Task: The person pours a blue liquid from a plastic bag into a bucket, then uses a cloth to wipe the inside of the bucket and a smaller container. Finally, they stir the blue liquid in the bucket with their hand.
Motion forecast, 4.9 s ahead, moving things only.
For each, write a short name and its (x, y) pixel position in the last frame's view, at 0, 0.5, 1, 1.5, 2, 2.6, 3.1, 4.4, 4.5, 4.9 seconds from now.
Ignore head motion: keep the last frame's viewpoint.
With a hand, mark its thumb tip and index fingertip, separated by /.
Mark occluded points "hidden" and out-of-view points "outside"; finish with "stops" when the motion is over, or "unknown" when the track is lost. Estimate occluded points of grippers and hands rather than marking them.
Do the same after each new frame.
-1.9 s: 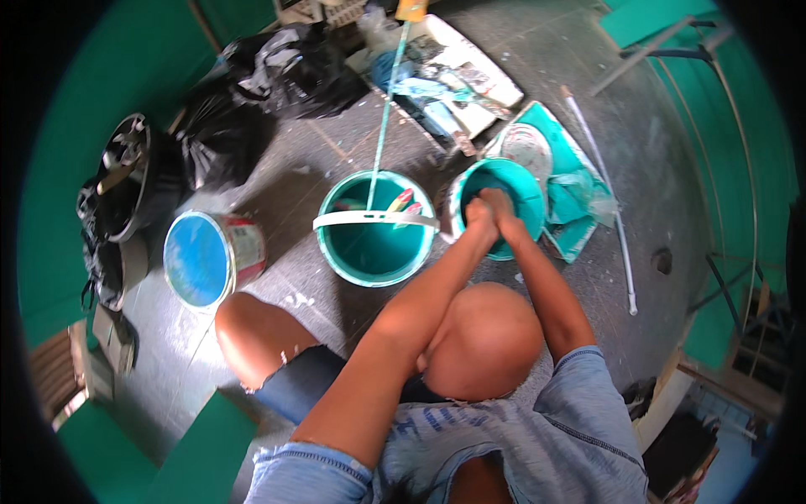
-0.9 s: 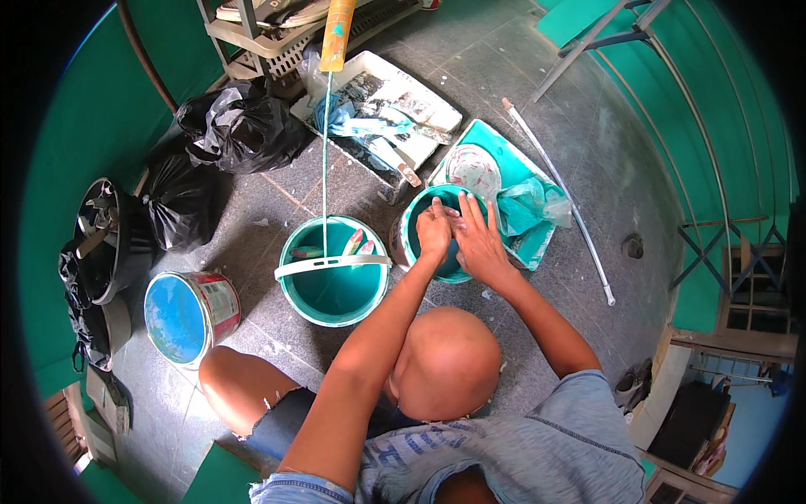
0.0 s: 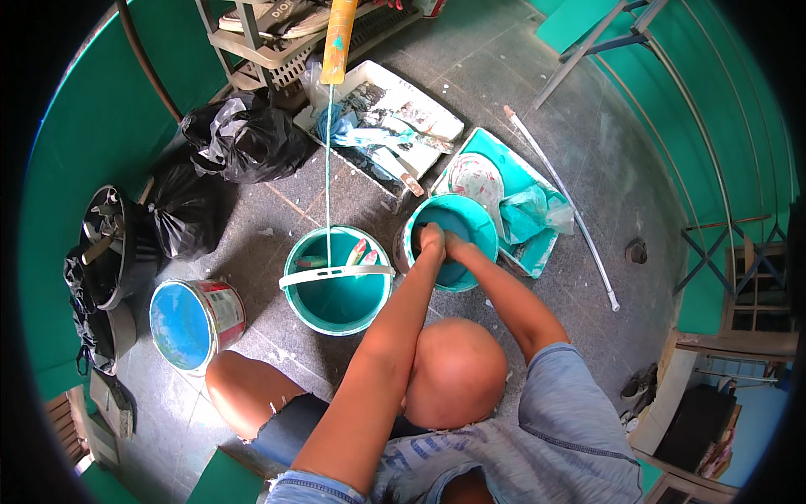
left hand: (435, 222)/(437, 226) (447, 213)/(462, 217) (453, 226)/(464, 234) (436, 228)/(436, 226) (450, 211)/(464, 211) (424, 222)/(434, 226) (429, 214)/(456, 217) (447, 214)/(471, 222) (447, 215)/(468, 220) (429, 227)/(448, 224)
right hand: (439, 251)/(439, 245) (456, 232)/(459, 228) (458, 227)/(455, 215) (446, 248)/(451, 245) (473, 219)/(458, 218) (425, 239)/(433, 238) (452, 208)/(431, 222) (450, 214)/(437, 217) (463, 256)/(460, 234) (428, 233)/(435, 233)

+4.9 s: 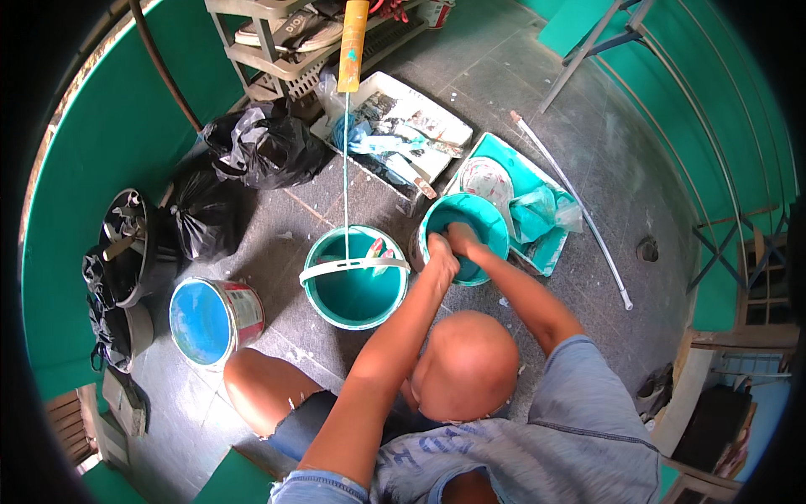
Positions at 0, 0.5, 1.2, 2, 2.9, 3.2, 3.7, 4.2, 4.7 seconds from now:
white paint bucket with teal interior: (461, 238) (461, 238) (461, 238) (461, 238) (473, 221) (498, 216) (287, 208) (187, 243) (189, 245)
flat paint-stained stirring stick: (412, 175) (412, 175) (412, 175) (457, 187) (233, 212) (104, 279) (111, 315) (114, 324) (107, 331)
left hand: (435, 229)/(453, 226) (463, 218)/(477, 225) (477, 242)/(467, 240) (462, 208)/(472, 210) (273, 225)/(287, 232) (112, 291)/(126, 282) (111, 324)/(121, 309) (119, 329)/(128, 316) (107, 335)/(118, 325)
right hand: (434, 235)/(441, 235) (464, 214)/(451, 220) (446, 172)/(453, 173) (483, 226)/(486, 206) (509, 234)/(505, 236) (564, 217)/(560, 210) (404, 160)/(388, 104) (187, 208)/(178, 183) (182, 204)/(167, 193)

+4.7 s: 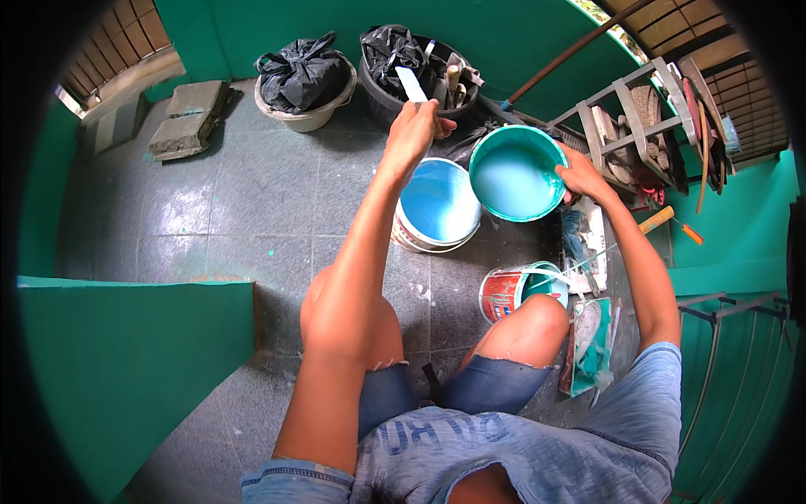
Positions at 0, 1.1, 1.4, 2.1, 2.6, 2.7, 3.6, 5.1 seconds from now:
white paint bucket with teal interior: (518, 173) (505, 174) (504, 174) (502, 175) (501, 174) (502, 174) (501, 173) (524, 220)
flat paint-stained stirring stick: (416, 93) (412, 88) (412, 86) (412, 86) (410, 86) (410, 85) (410, 85) (448, 140)
left hand: (432, 101)/(435, 112) (434, 95)/(435, 107) (434, 94)/(435, 106) (434, 93)/(435, 107) (433, 93)/(434, 106) (433, 93)/(433, 106) (433, 93)/(433, 105) (463, 148)/(467, 143)
right hand: (561, 168)/(549, 142) (549, 165)/(536, 133) (546, 164)/(534, 130) (545, 164)/(533, 129) (541, 164)/(531, 129) (542, 163)/(531, 127) (542, 162)/(530, 127) (550, 238)/(552, 235)

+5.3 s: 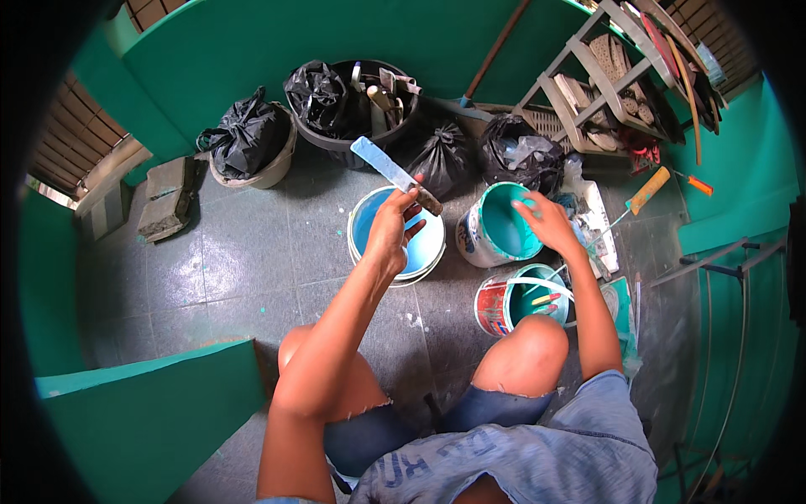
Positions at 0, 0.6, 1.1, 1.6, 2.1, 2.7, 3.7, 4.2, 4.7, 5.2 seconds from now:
flat paint-stained stirring stick: (395, 174) (423, 184) (401, 221) (386, 249) (404, 226) hidden (397, 223) (400, 224) (402, 228) (403, 233)
left hand: (414, 188)/(421, 179) (309, 175)/(317, 174) (257, 165)/(265, 161) (257, 163)/(266, 158) (259, 160)/(267, 155) (254, 160)/(263, 158) stops
right hand: (517, 211)/(526, 200) (450, 183)/(447, 182) (416, 224)/(415, 224) (386, 246)/(391, 243) (412, 227)/(413, 227) (416, 234)/(415, 233) (405, 224)/(407, 225) (409, 228)/(407, 227) (411, 230)/(410, 229) (412, 234)/(412, 233)

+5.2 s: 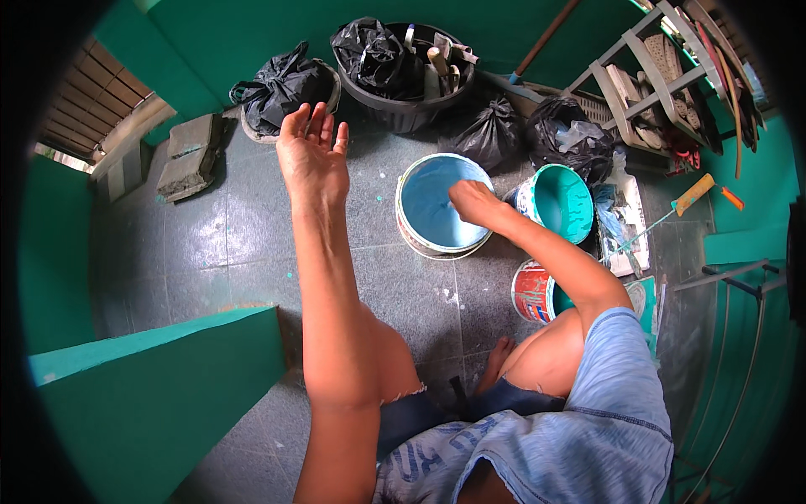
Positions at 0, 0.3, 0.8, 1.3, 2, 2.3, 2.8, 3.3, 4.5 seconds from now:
flat paint-stained stirring stick: (450, 205) (436, 208) (428, 219) (453, 222) hidden hidden hidden (427, 214) (457, 215)
right hand: (459, 206)/(458, 206) (445, 208)/(446, 207) (433, 220)/(443, 220) (461, 220)/(460, 217) (463, 195)/(462, 196) (440, 227)/(442, 228) (454, 194)/(453, 195) (434, 214)/(438, 213) (461, 210)/(461, 211)

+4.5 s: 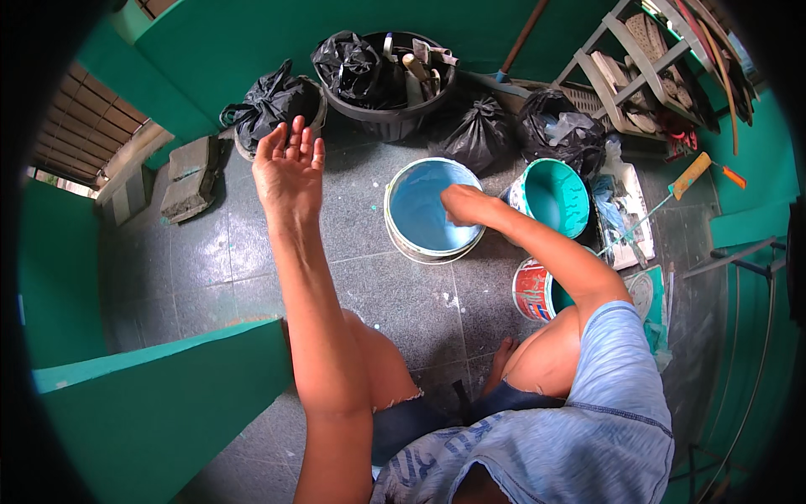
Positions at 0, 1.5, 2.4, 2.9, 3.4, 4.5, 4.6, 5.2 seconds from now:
flat paint-stained stirring stick: (450, 218) (435, 233) (436, 233) (432, 196) (440, 233) hidden hidden hidden
right hand: (454, 213)/(453, 214) (441, 227)/(445, 225) (443, 228)/(447, 227) (438, 199)/(441, 199) (443, 229)/(450, 229) (452, 219)/(453, 218) (452, 225)/(453, 225) (450, 209)/(449, 208)

